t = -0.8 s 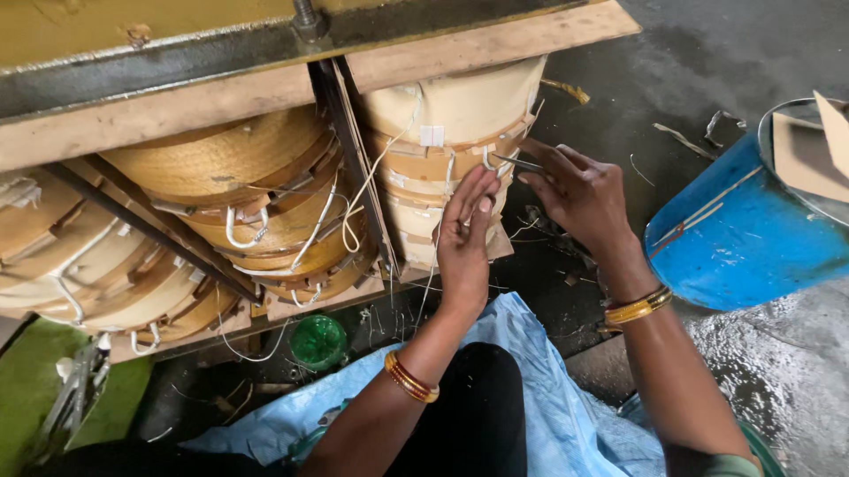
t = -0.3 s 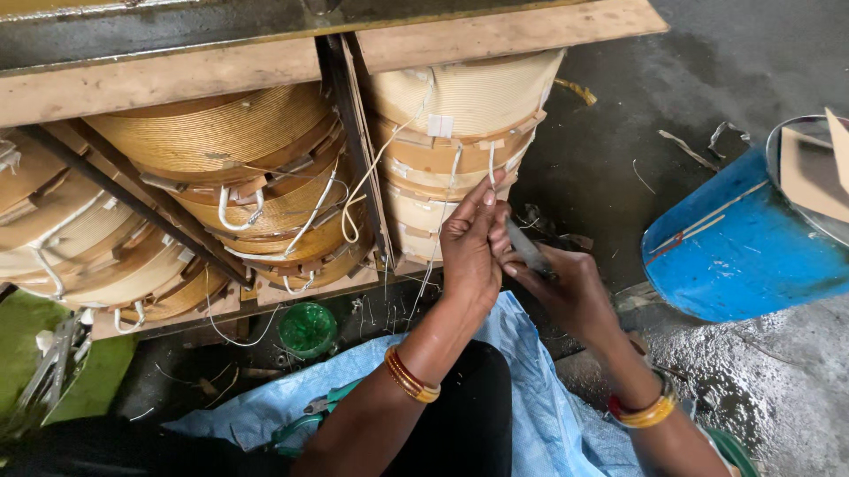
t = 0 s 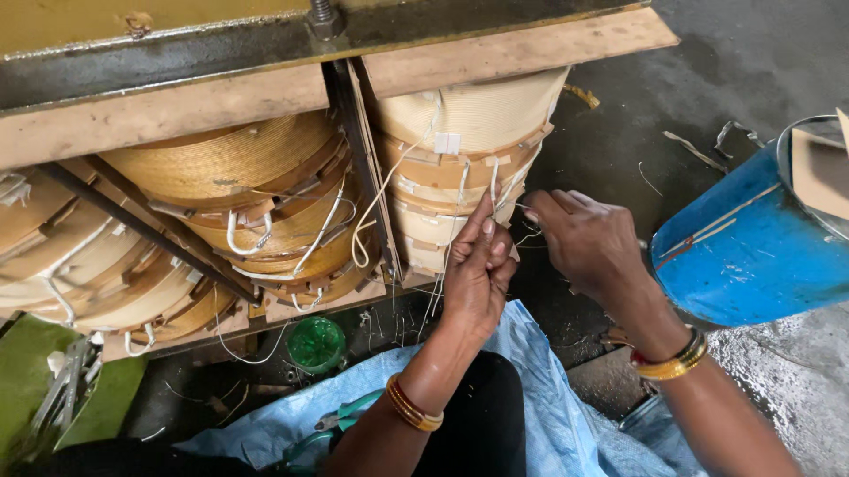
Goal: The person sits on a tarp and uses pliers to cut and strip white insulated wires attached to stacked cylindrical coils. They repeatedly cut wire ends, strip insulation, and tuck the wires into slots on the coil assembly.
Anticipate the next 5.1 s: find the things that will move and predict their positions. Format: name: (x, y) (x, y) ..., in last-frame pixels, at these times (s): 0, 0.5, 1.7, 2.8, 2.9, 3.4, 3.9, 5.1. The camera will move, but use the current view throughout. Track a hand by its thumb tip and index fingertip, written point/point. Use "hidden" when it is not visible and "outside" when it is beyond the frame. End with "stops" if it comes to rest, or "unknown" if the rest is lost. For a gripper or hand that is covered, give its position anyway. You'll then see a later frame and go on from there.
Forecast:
metal knife: (531, 215) (525, 215) outside hidden hidden hidden hidden hidden
green-handled pliers: (338, 420) (338, 420) (338, 420) (238, 442) (237, 445) (260, 436) (272, 444) hidden
long white insulation sleeve: hidden hidden outside (135, 476) (144, 474) (157, 473) (122, 469) outside
left hand: (493, 220)/(493, 186) (494, 253)/(507, 237) (304, 429)/(287, 429) (201, 429)/(219, 405) (208, 429)/(229, 403) (212, 442)/(234, 410) (181, 434)/(202, 393) (269, 453)/(287, 435)
right hand: (534, 216)/(534, 208) (544, 223)/(542, 216) (557, 448)/(561, 446) (246, 455)/(251, 448) (246, 459)/(250, 447) (263, 451)/(263, 422) (264, 460)/(262, 439) (279, 408)/(276, 402)

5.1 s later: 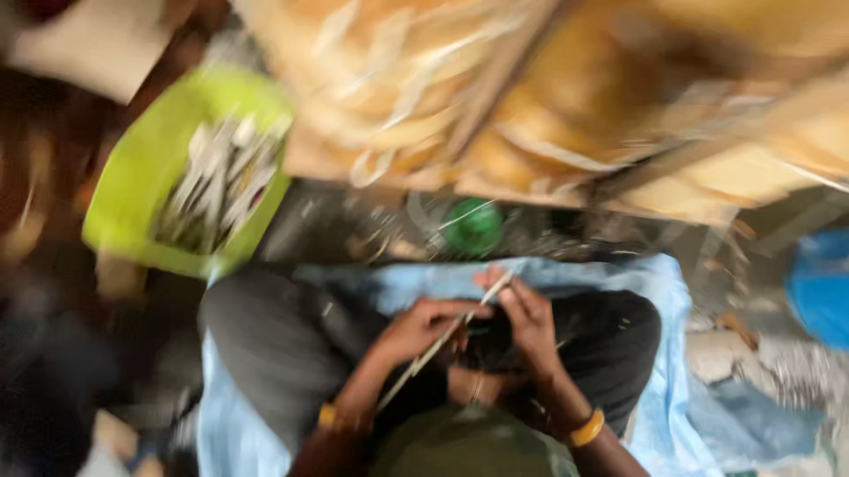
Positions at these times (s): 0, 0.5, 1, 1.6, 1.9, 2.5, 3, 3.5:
long white insulation sleeve: (431, 351) hidden hidden (635, 459) (635, 459) (635, 459) (635, 459) hidden
short white sleeve piece: (495, 288) (842, 321) (835, 298) (760, 315) (751, 310) (762, 315) (759, 312) (837, 237)
left hand: (461, 324)/(485, 315) (802, 208)/(822, 193) outside outside outside outside outside outside
right hand: (499, 291)/(485, 282) outside outside (767, 285)/(769, 268) (758, 277)/(762, 262) (768, 288)/(770, 269) (774, 282)/(774, 263) outside

